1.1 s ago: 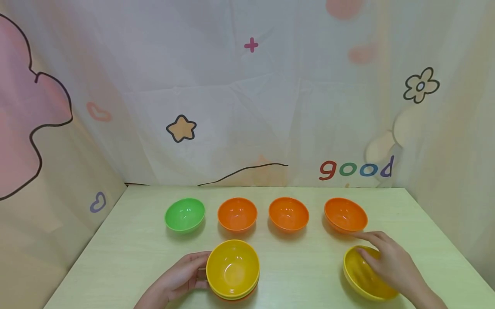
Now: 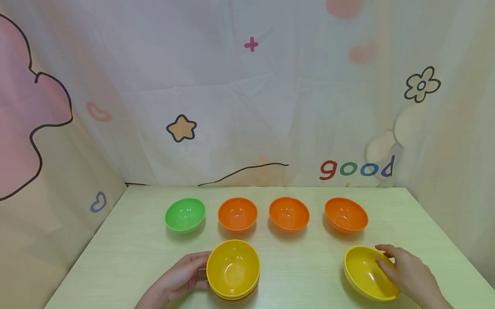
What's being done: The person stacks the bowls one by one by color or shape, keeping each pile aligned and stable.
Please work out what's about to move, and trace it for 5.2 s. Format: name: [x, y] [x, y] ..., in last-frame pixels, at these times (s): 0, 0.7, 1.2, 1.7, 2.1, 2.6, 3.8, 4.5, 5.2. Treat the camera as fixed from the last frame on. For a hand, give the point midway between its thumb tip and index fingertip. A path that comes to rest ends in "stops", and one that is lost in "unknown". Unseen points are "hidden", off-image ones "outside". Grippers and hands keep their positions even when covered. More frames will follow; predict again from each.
yellow plastic bowl: [371, 274] [372, 273] [372, 273] [371, 274] [371, 273] [365, 269] [322, 249] [287, 241] [262, 245]
right hand: [369, 248] [372, 251] [372, 251] [373, 252] [373, 251] [367, 246] [326, 227] [294, 217] [269, 218]

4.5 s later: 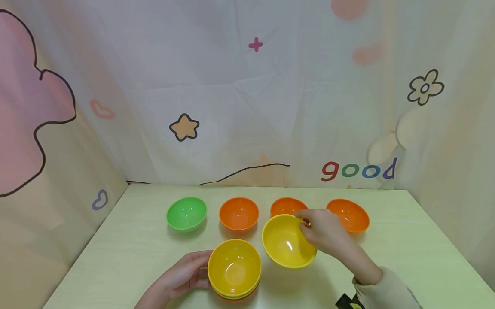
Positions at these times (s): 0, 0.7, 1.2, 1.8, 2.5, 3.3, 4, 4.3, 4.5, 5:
yellow plastic bowl: [289, 241] [263, 245] [247, 250] [239, 257] [236, 261] [234, 264] stops
right hand: [295, 218] [271, 219] [258, 223] [249, 227] [246, 231] stops

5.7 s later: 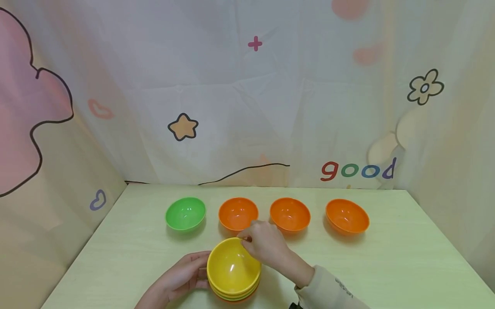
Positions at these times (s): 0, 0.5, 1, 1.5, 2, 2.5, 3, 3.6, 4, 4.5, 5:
left hand: [222, 249] [222, 248] [222, 248] [221, 248] [222, 248] [222, 248] [222, 249] [222, 249] [222, 249] [215, 244] [193, 236]
right hand: [243, 235] [242, 234] [245, 228] [254, 227] [255, 235] [253, 241] [252, 245] stops

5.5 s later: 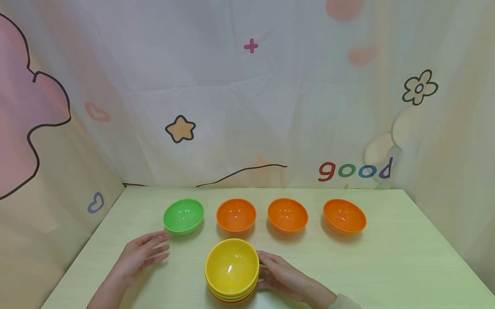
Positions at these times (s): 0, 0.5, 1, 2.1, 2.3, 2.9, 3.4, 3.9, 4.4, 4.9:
left hand: [171, 228] [165, 219] [166, 211] [176, 207] [176, 208] [176, 210] stops

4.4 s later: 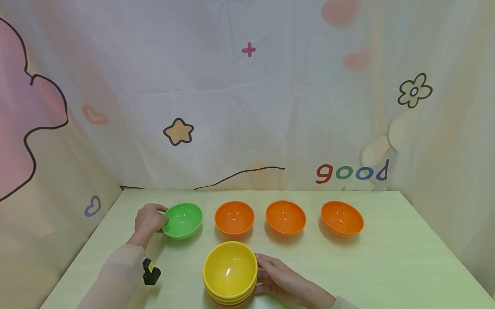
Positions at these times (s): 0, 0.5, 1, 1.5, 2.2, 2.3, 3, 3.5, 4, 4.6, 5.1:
green plastic bowl: [182, 221] [180, 224] [184, 226] [190, 225] [201, 230] [203, 231] [219, 250] [226, 261] [228, 265] stops
left hand: [172, 213] [171, 214] [176, 213] [183, 210] [196, 210] [197, 211] [214, 225] [221, 234] [223, 237] stops

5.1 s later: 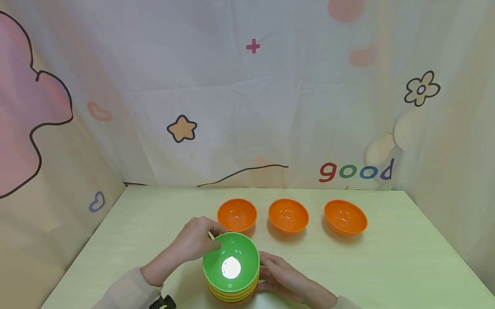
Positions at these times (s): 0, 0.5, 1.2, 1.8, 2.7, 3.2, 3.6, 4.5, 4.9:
left hand: [227, 236] [227, 233] [227, 233] [227, 232] [221, 210] [220, 206] [221, 203] [226, 206] [228, 207]

